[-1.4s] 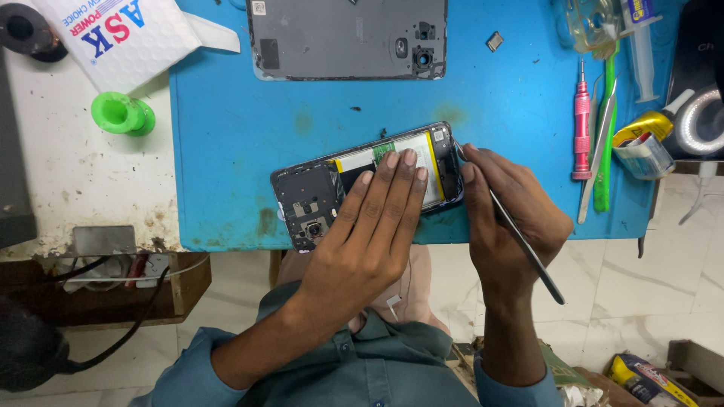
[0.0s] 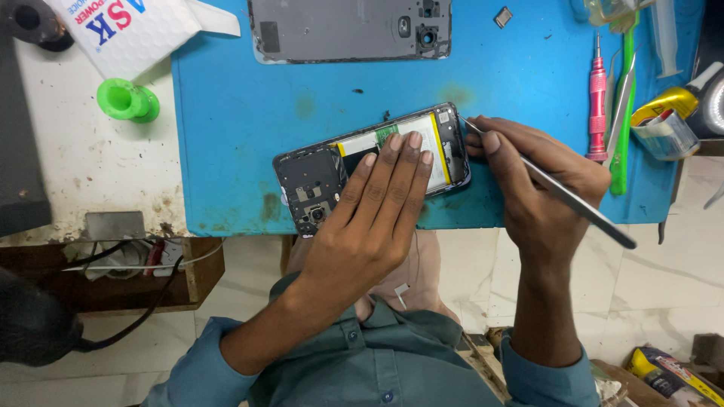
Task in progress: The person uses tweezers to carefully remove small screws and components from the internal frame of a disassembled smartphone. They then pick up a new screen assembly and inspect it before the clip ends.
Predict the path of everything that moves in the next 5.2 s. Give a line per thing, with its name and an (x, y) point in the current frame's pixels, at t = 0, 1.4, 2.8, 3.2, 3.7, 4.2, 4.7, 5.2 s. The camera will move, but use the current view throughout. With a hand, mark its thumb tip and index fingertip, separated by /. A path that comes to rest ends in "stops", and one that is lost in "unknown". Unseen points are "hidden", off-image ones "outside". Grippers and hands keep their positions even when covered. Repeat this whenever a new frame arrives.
metal tweezers: (552, 184) (591, 151) (598, 157) (594, 157) (590, 157) (585, 145) (453, 340) (543, 244)
left hand: (397, 199)/(419, 153) (445, 96)/(441, 90) (426, 93)/(434, 95) (445, 109)/(436, 91) (425, 86)/(433, 85) (393, 86)/(393, 87) (344, 329)/(343, 316) (313, 347)/(256, 310)
right hand: (488, 132)/(486, 119) (545, 114)/(525, 100) (560, 116)/(540, 92) (556, 118)/(536, 94) (547, 117)/(531, 92) (569, 124)/(527, 97) (379, 347)/(370, 309) (538, 249)/(514, 213)

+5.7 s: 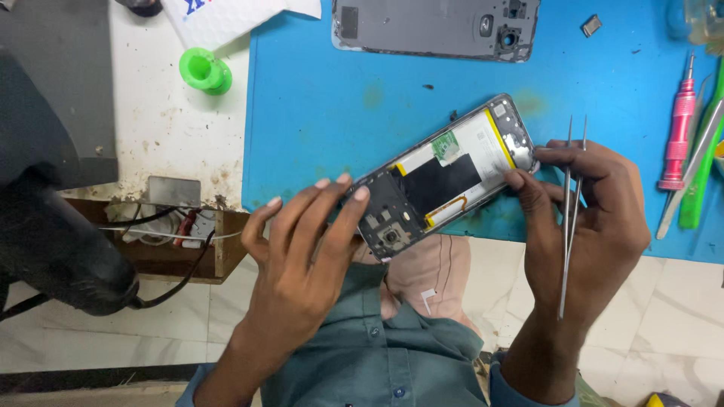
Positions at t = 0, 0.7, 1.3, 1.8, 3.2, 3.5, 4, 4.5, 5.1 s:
opened smartphone with exposed battery: (441, 177) (543, 213) (656, 251) (449, 211) (415, 187) (408, 181) (401, 183) stops
metal tweezers: (570, 217) (676, 282) (630, 262) (581, 242) (553, 329) (558, 308) (560, 303) (542, 286) (540, 284)
left hand: (362, 248)/(359, 198) (543, 309)/(590, 302) (475, 383)/(522, 364) (440, 255)/(465, 236) (442, 243)/(460, 198) (456, 260)/(478, 202) (433, 233)/(476, 204) stops
right hand: (513, 166)/(552, 147) (595, 297)/(607, 284) (581, 289)/(586, 277) (502, 236)/(519, 202) (520, 289)/(522, 251) (523, 274)/(538, 238) (527, 261)/(531, 230) (521, 249)/(527, 221) (521, 241)/(528, 217)

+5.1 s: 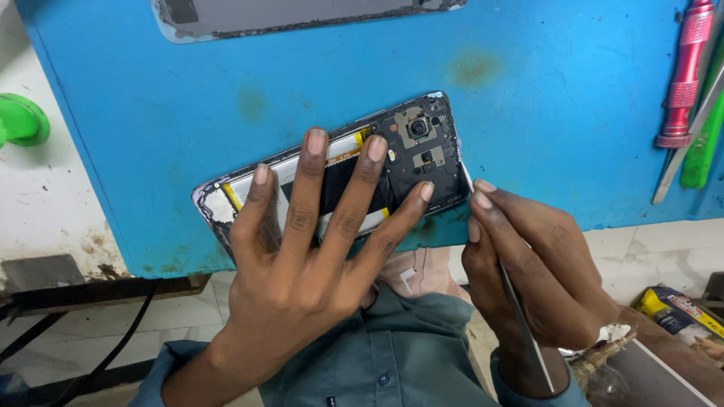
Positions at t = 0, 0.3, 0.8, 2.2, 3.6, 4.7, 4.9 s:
opened smartphone with exposed battery: (330, 181) (329, 177) (329, 181) (331, 185) (290, 191) stops
metal tweezers: (507, 278) (511, 274) (496, 266) (575, 220) (546, 271) (530, 219) (560, 211)
left hand: (380, 229)/(424, 189) (381, 225)/(423, 187) (377, 222)/(419, 184) (418, 229)/(417, 157) (331, 266)/(338, 168) (312, 207)/(327, 165) (310, 219)/(322, 168)
right hand: (482, 222)/(483, 199) (482, 211)/(483, 193) (466, 195)/(471, 182) (521, 162)/(534, 129) (483, 230)/(494, 196) (468, 203)/(454, 170) (483, 185)/(476, 156)

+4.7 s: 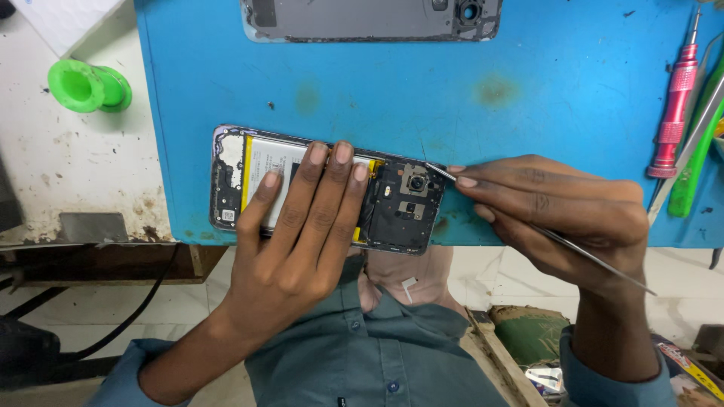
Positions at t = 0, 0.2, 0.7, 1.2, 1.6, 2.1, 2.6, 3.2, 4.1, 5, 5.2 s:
opened smartphone with exposed battery: (326, 190) (324, 192) (327, 196) (331, 188) (345, 199) (325, 192) (316, 165) (315, 166) (316, 158) stops
metal tweezers: (541, 230) (567, 224) (593, 236) (576, 251) (571, 245) (523, 234) (520, 290) (513, 281) (513, 291) (492, 276) (492, 279)
left hand: (339, 207)/(359, 170) (337, 217)/(355, 172) (409, 179)/(437, 160) (430, 161)/(446, 137) (320, 181)/(338, 167) (307, 245)/(257, 171) (347, 269)/(285, 161) (321, 202)/(335, 168) (322, 196)/(338, 164) stops
right hand: (485, 213)/(476, 181) (500, 197)/(496, 172) (523, 201)/(522, 175) (504, 212)/(509, 187) (495, 208)/(497, 184) (468, 194)/(464, 162) (466, 237)/(466, 213) (456, 235)/(448, 211) (464, 241)/(461, 223) (453, 228)/(445, 210) (457, 233)/(446, 213)

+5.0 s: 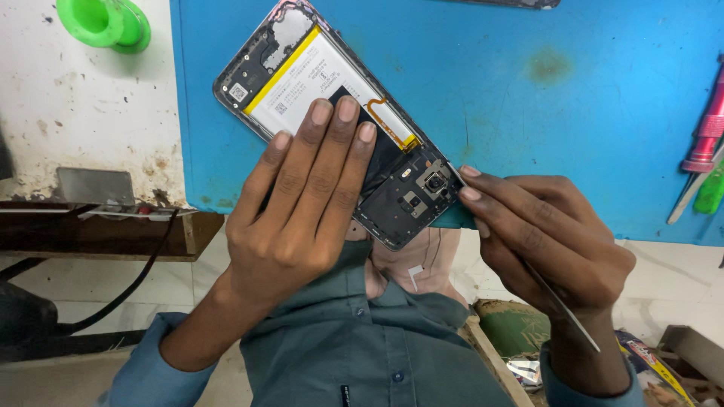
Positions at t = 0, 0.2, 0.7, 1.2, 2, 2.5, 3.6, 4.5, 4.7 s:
opened smartphone with exposed battery: (337, 122) (341, 125) (341, 124) (335, 125) (339, 129) (340, 129) (344, 122) (346, 134) (343, 133)
metal tweezers: (523, 260) (523, 262) (510, 255) (505, 243) (496, 231) (511, 248) (497, 228) (543, 267) (532, 265)
left hand: (347, 168)/(368, 134) (346, 168)/(367, 130) (344, 169)/(367, 130) (340, 171)/(367, 133) (338, 170)/(368, 132) (338, 168)/(365, 127) (341, 169)/(368, 128) (402, 115)/(402, 109) (400, 114)/(404, 100)
right hand: (481, 210)/(478, 189) (485, 215)/(480, 192) (469, 209)/(463, 185) (460, 202)/(455, 172) (454, 195)/(445, 162) (449, 200)/(442, 170) (445, 186)/(432, 151) (480, 220)/(497, 192) (473, 213)/(490, 191)

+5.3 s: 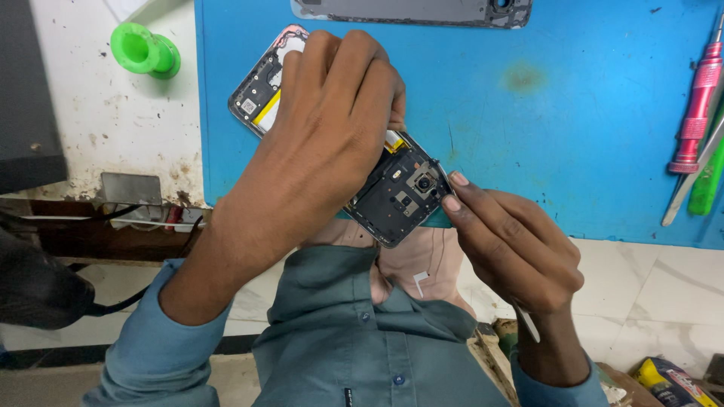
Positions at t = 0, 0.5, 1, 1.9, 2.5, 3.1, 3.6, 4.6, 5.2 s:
metal tweezers: (489, 251) (503, 249) (520, 256) (522, 254) (525, 303) (567, 288) (537, 260) (465, 184) (451, 177)
left hand: (384, 122)/(388, 103) (386, 121)/(387, 104) (377, 107)/(362, 101) (386, 117)/(387, 95) (396, 272)/(373, 245) (405, 275)/(371, 246) (420, 167)/(425, 142) (334, 165)/(351, 115) (337, 168)/(352, 114)
right hand: (462, 198)/(456, 191) (468, 198)/(473, 188) (479, 200)/(487, 192) (479, 198)/(492, 185) (463, 272)/(467, 250) (512, 248)/(518, 226) (487, 211)/(500, 195) (411, 138)/(409, 112) (400, 136)/(391, 100)

